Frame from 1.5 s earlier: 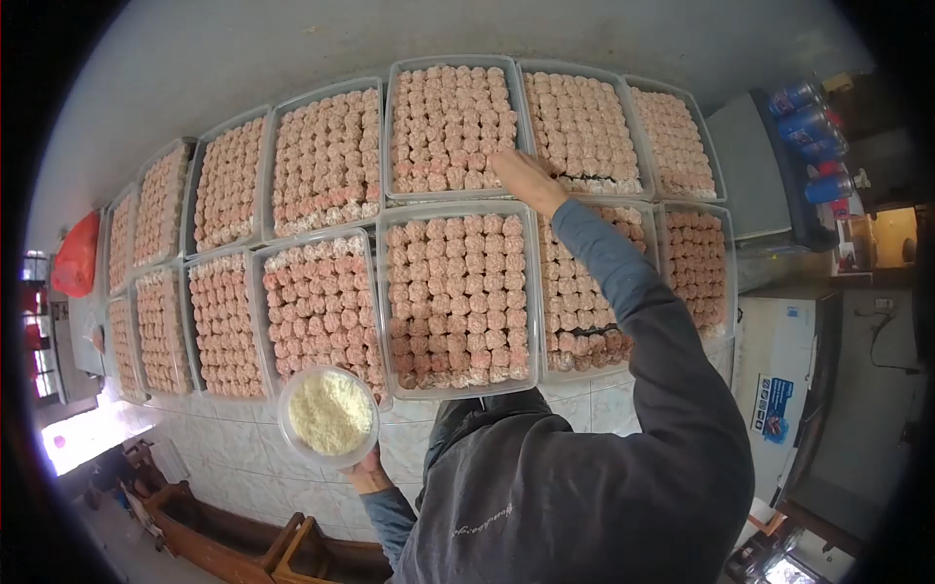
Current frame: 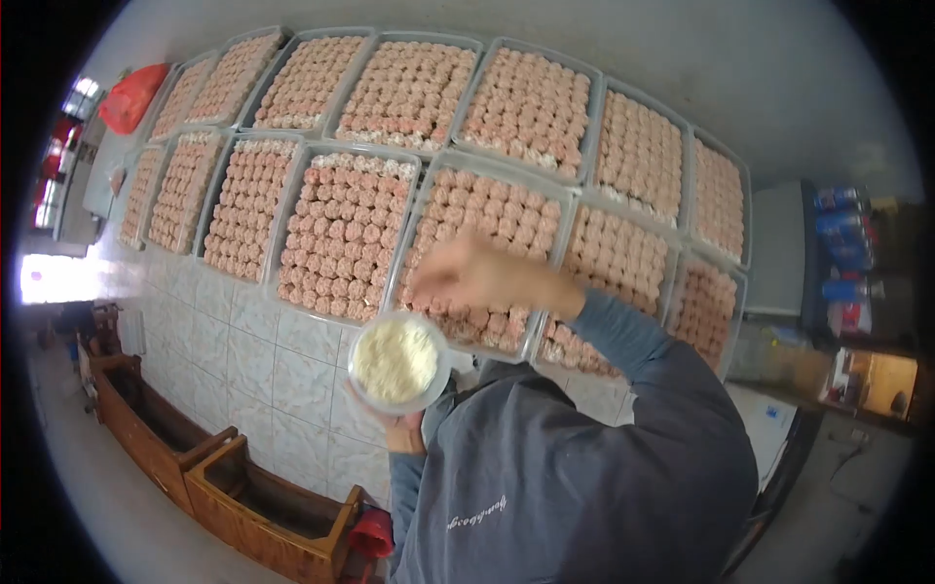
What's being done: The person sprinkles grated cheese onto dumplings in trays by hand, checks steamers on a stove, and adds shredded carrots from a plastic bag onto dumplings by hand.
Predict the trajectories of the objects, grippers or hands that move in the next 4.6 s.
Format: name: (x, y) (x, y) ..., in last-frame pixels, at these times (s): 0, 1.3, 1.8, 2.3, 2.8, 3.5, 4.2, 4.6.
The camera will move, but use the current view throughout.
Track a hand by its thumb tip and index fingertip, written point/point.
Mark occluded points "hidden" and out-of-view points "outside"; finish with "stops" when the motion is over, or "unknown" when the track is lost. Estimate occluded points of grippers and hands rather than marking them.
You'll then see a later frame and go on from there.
round plastic tub of grated cheese: (397, 364) (312, 424) (237, 421) (160, 360) (110, 288) (108, 201) stops
clear round plastic lid: hidden hidden hidden hidden hidden (117, 188) (125, 208) (110, 212)
left hand: (345, 379)/(367, 342) (292, 438)/(310, 393) (215, 428)/(238, 399) (152, 364)/(161, 347) (157, 374)/(169, 381) unknown
right hand: (430, 298)/(418, 291) (536, 143)/(542, 145) (326, 311)/(334, 314) (146, 350)/(156, 334) (105, 276)/(113, 275) (114, 207)/(119, 192) (116, 225)/(115, 217) (96, 225)/(94, 212)

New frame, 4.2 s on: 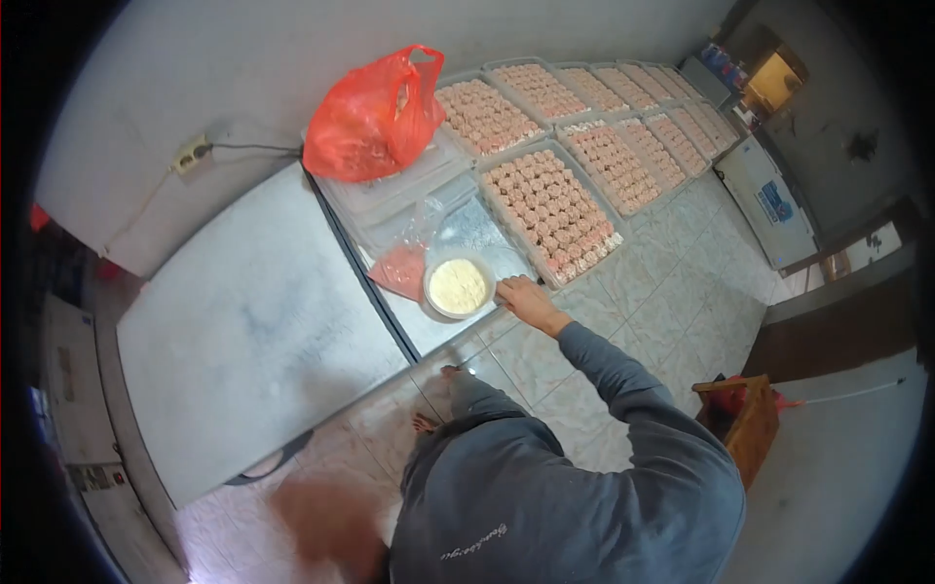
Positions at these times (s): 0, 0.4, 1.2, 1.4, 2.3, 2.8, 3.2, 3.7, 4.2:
round plastic tub of grated cheese: (457, 286) (456, 280) (459, 252) (459, 252) hidden hidden hidden hidden hidden
clear round plastic lid: (501, 266) (505, 272) (463, 250) (463, 250) hidden hidden hidden hidden hidden
left hand: (411, 487)/(412, 431) (446, 301)/(424, 290) (459, 269)/(450, 257) (499, 270)/(475, 259) (734, 210)/(732, 212) (758, 235)/(752, 234) (774, 226)/(771, 222) (819, 271)/(818, 273) (829, 294)/(828, 295)
right hand: (508, 299)/(500, 286) (531, 287)/(521, 259) (541, 326)/(537, 294) (645, 345)/(644, 331) (742, 361)/(738, 368) (786, 289)/(786, 289) (793, 293)/(792, 299) (797, 290)/(795, 294) (825, 311)/(824, 314)

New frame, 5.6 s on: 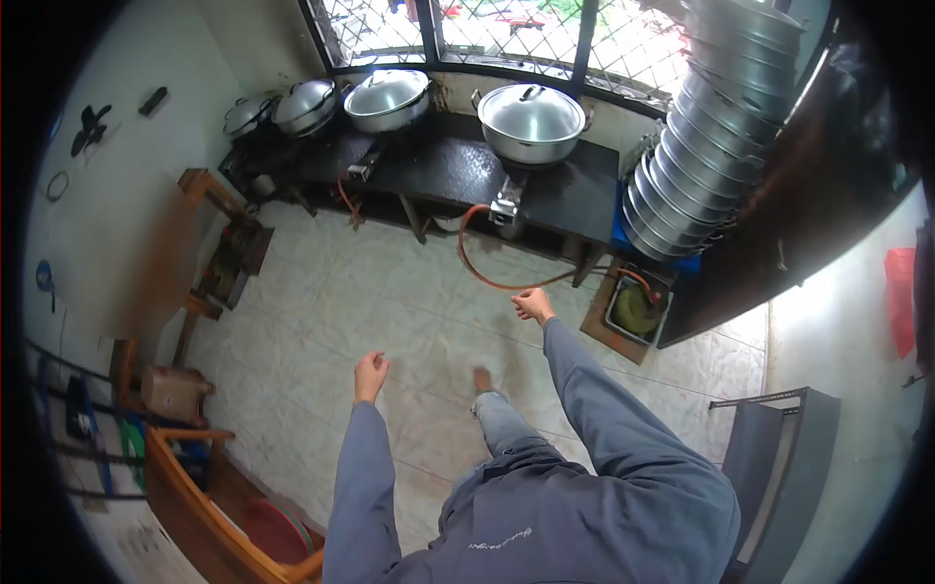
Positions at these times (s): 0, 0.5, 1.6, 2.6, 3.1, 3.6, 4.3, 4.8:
left hand: (387, 361)/(381, 352) (360, 196)/(350, 188) (286, 173)/(276, 174) (296, 219)/(298, 226) (357, 276)/(361, 278) (558, 403)/(564, 400) outside outside
right hand: (512, 296)/(514, 301) (501, 232)/(507, 237) (387, 307)/(404, 307) (327, 341)/(337, 348) (344, 471)/(344, 471) (442, 579)/(439, 579) outside outside

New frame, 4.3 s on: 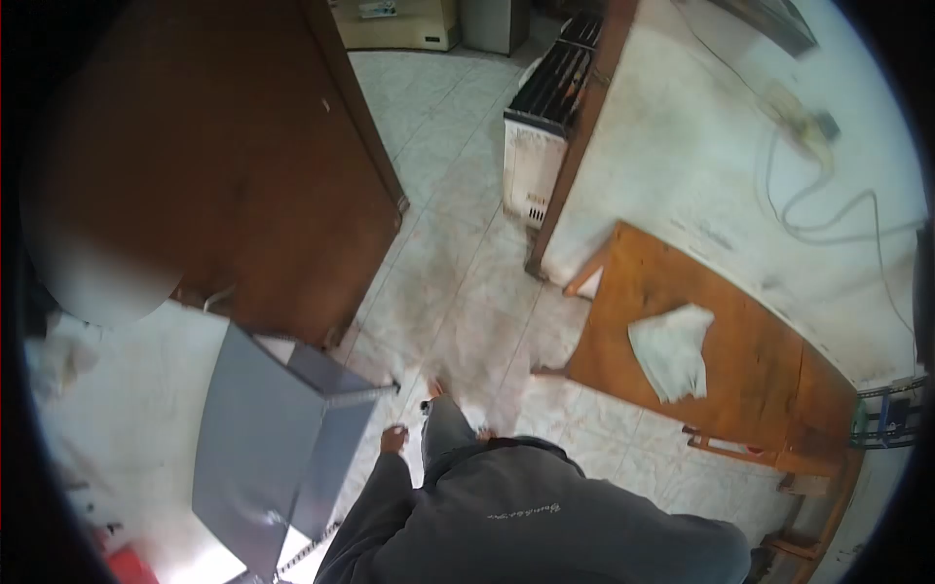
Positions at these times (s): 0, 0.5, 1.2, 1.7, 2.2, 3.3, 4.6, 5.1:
left hand: (408, 427)/(405, 425) (405, 195)/(401, 195) (382, 82)/(383, 89) (367, 21)/(369, 26) (316, 46)/(314, 51) (271, 8)/(271, 9) outside outside
right hand: (577, 460)/(578, 460) (512, 266)/(515, 275) (474, 64)/(478, 69) (436, 46)/(439, 48) (362, 19)/(366, 20) outside outside outside

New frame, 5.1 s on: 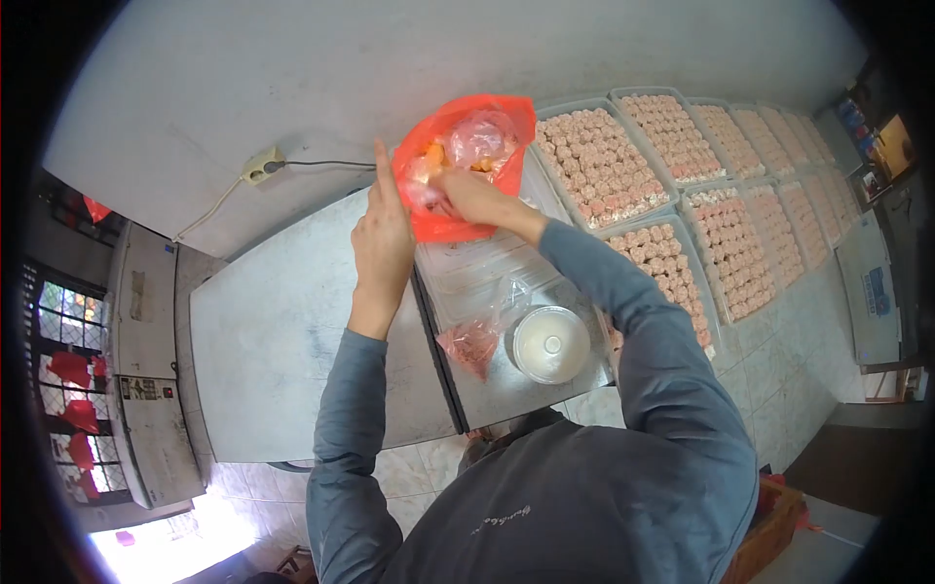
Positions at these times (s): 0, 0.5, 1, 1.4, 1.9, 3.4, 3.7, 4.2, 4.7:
clear bag of shredded carrots: (434, 158) (437, 151) (440, 144) (455, 170) (467, 155) (483, 262) (502, 384) (479, 444) (470, 452)
left hand: (409, 209)/(382, 149) (386, 194)/(376, 158) (383, 194)/(377, 163) (389, 193)/(375, 163) (474, 175)/(459, 135) (441, 242)/(423, 214) (483, 365)/(475, 347) (467, 430)/(472, 428) (467, 432)/(468, 432)
right hand: (446, 207)/(440, 197) (445, 161)/(445, 161) (450, 93)/(450, 108) (455, 152)/(447, 152) (484, 85)/(473, 107) (504, 257)/(504, 234) (522, 384)/(517, 370) (505, 450)/(503, 440) (473, 449)/(480, 448)

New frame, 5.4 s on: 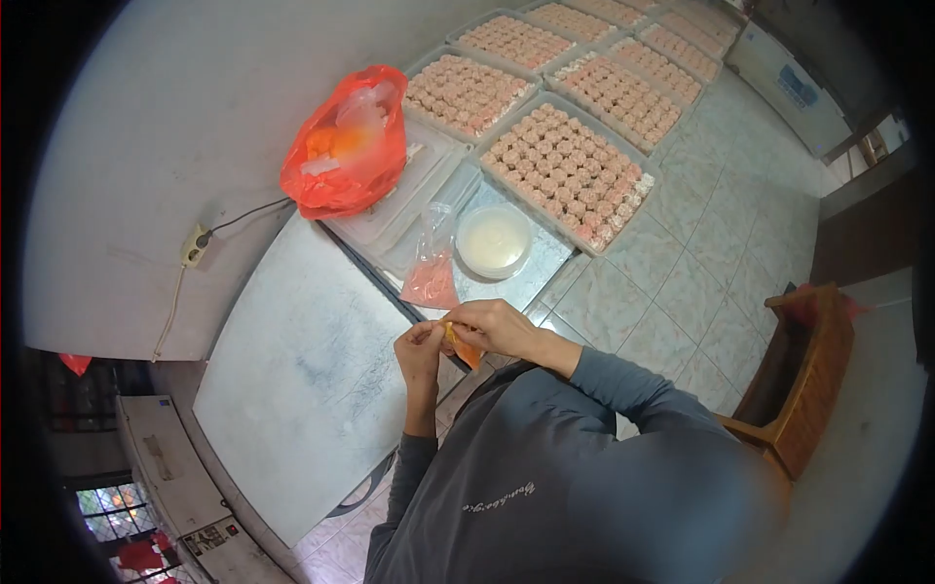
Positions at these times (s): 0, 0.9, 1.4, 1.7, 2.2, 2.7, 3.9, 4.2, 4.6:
clear bag of shredded carrots: (463, 346) (454, 345) (413, 342) (431, 339) (407, 332) (403, 341) (418, 355) (423, 363) (460, 365)
left hand: (439, 325)/(443, 326) (429, 340)/(433, 336) (408, 359)/(399, 354) (379, 367)/(367, 338) (382, 340)/(384, 338) (365, 346)/(377, 337) (391, 355)/(407, 341) (411, 368)/(422, 357) (417, 363)/(441, 352)
right hand: (462, 329)/(452, 317) (457, 313)/(452, 321) (419, 338)/(408, 309) (412, 332)/(411, 334) (409, 323)/(405, 321) (401, 333)/(403, 334) (425, 349)/(425, 342) (427, 341)/(420, 345) (481, 349)/(469, 345)

